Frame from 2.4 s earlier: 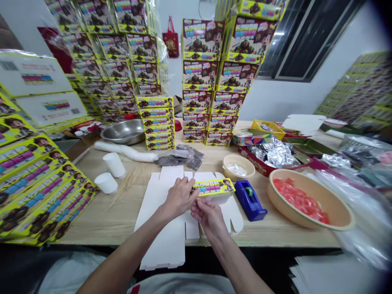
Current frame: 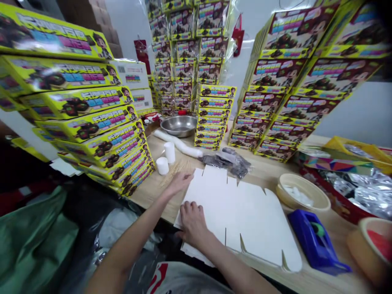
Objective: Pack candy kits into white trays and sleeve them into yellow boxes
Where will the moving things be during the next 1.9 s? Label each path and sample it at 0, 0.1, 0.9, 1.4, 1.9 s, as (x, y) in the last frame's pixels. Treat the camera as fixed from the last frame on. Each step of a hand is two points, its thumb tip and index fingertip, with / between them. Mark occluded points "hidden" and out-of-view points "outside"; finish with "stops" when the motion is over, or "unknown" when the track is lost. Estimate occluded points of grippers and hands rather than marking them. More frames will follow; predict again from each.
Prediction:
flat box blank, white inside and yellow outside: (238, 216) (238, 216) (233, 213) (224, 218) (235, 217)
left hand: (193, 177)/(190, 184) (188, 182)/(184, 190) (189, 201)/(180, 208) (188, 202)/(184, 203) (220, 243)/(229, 214)
right hand: (178, 234)/(183, 211) (178, 232)/(183, 212) (183, 222)/(189, 217) (192, 180)/(193, 180) (204, 179)/(207, 170)

